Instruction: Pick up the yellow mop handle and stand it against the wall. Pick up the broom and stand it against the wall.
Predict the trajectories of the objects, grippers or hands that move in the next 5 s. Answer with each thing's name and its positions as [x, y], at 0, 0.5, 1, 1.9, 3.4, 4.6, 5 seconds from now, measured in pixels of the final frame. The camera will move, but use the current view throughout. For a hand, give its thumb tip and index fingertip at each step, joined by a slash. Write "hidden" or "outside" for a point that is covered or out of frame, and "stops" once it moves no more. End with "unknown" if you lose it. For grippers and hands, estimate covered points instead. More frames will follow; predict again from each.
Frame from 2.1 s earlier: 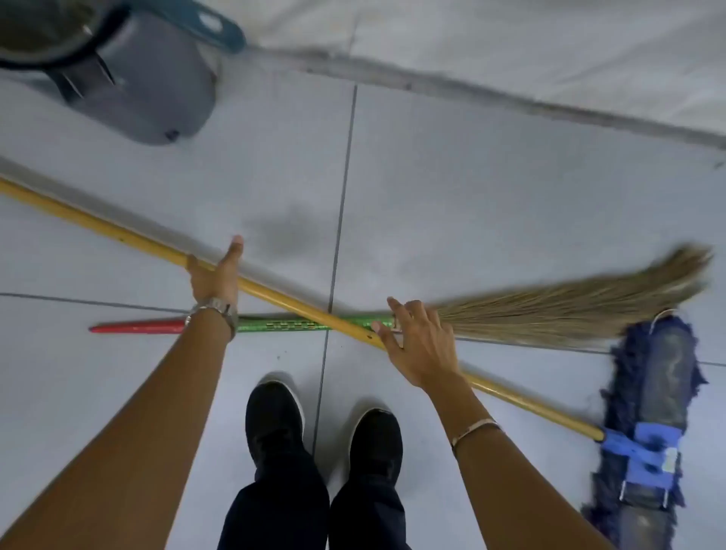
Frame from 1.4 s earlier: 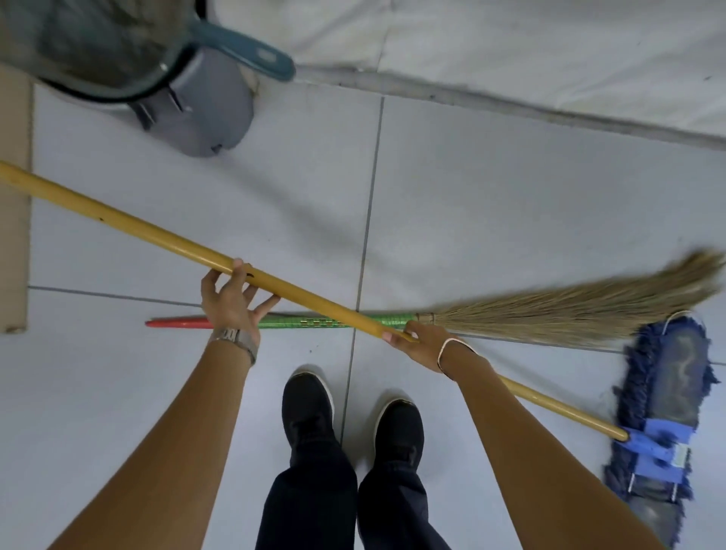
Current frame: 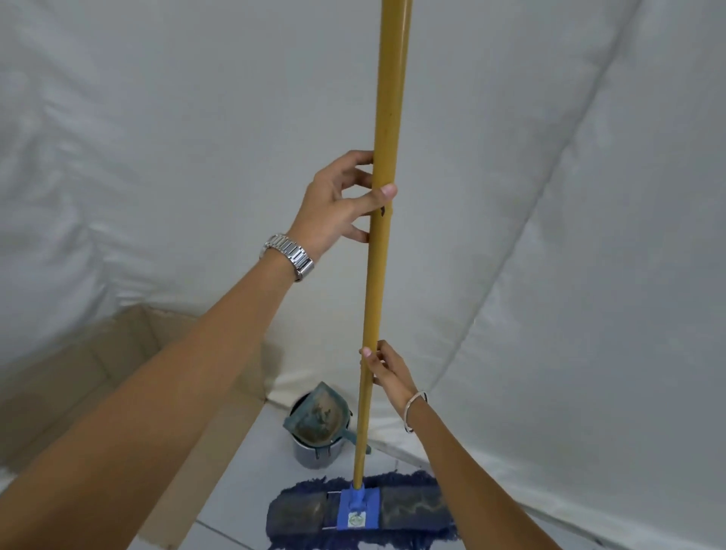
blue flat mop with yellow handle: [377, 266] [201, 222] [143, 204] [168, 221] [197, 234] [183, 257] [183, 257]
left hand: [393, 187]/[385, 161] [183, 150]/[190, 123] [125, 153]/[131, 135] [150, 184]/[155, 174] [183, 215]/[189, 196] [161, 271]/[180, 291] [225, 350]/[226, 370]
right hand: [360, 346]/[362, 357] [204, 306]/[209, 301] [147, 274]/[152, 267] [170, 262]/[170, 258] [180, 260]/[201, 255] [182, 276]/[222, 280] [264, 355]/[298, 360]

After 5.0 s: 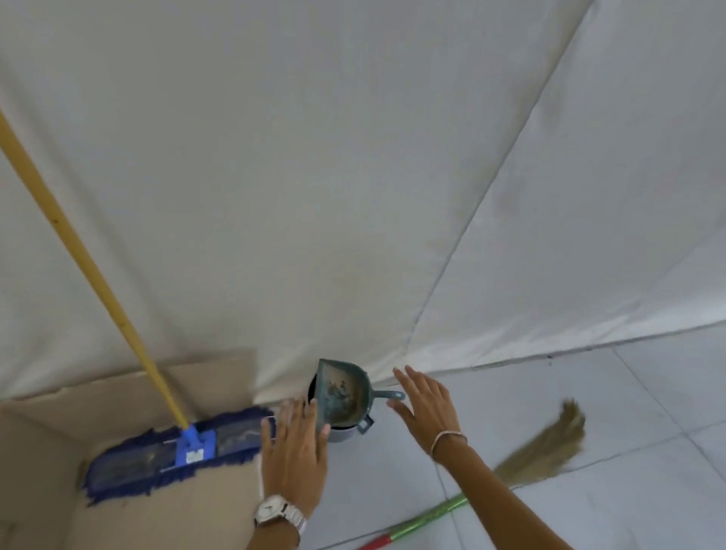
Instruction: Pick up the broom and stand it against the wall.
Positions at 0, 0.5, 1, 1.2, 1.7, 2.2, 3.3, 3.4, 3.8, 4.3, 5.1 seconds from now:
straw broom with red and green handle: [495, 480] [495, 480] [495, 480] [500, 493] [488, 482] [445, 453] [264, 490] [245, 491] [156, 486] [58, 444] outside
left hand: [321, 419]/[313, 436] [432, 461]/[416, 462] [388, 523]/[369, 538] [380, 531]/[380, 547] [360, 475]/[352, 480] [370, 362]/[359, 358] unknown
right hand: [389, 396]/[395, 371] [483, 436]/[473, 424] [435, 510]/[432, 495] [431, 515]/[432, 508] [418, 485]/[422, 482] [405, 417]/[410, 418] [206, 475]/[219, 470] [161, 487]/[172, 467] [12, 467]/[16, 441] outside outside

